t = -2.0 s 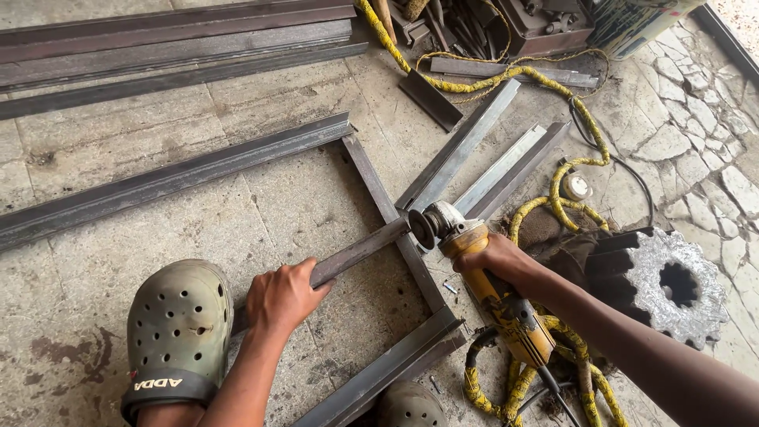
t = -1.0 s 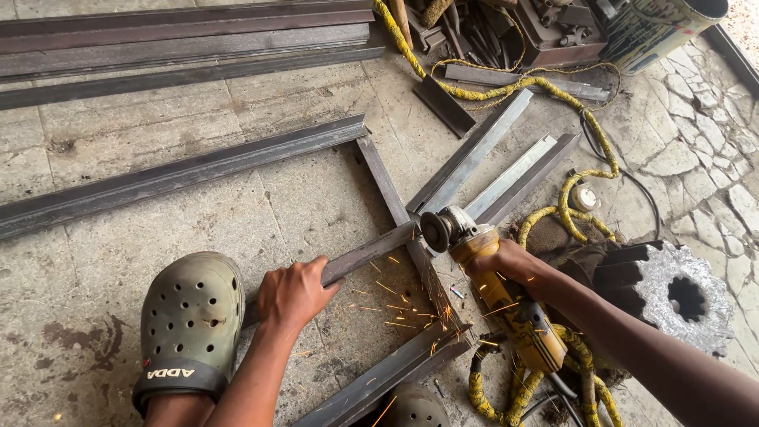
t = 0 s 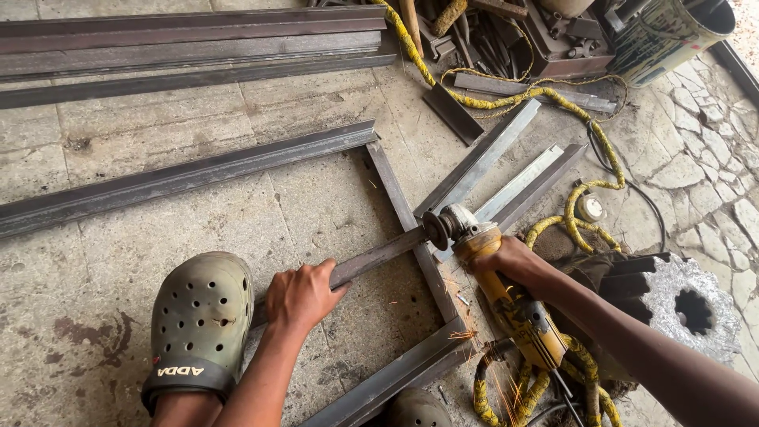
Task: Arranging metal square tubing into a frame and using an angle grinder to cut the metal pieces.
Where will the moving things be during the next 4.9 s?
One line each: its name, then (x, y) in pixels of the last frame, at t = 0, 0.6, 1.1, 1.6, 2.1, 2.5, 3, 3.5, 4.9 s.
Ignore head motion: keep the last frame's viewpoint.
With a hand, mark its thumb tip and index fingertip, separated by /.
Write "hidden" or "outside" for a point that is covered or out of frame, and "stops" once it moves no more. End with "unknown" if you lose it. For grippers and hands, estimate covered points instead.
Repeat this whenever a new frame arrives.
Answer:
yellow angle grinder: (503, 288) (503, 286) (503, 285) (506, 283) (526, 295) (572, 332) (584, 324) (584, 336) (528, 303)
dark steel bar: (343, 273) (343, 272) (344, 275) (346, 274) (345, 274) (350, 293) (348, 294) (351, 299) (336, 317)
left hand: (345, 287)/(328, 263) (346, 286)/(327, 270) (346, 288)/(328, 273) (347, 288)/(329, 274) (348, 289)/(330, 278) (374, 306)/(362, 296) (596, 423)/(602, 395) (354, 297)/(341, 280) (346, 305)/(352, 296)
right hand: (478, 271)/(481, 269) (475, 271)/(479, 268) (476, 267)/(480, 262) (477, 265)/(481, 263) (508, 275)/(500, 266) (575, 305)/(551, 309) (592, 311)/(566, 305) (569, 319)/(561, 309) (498, 303)/(516, 272)

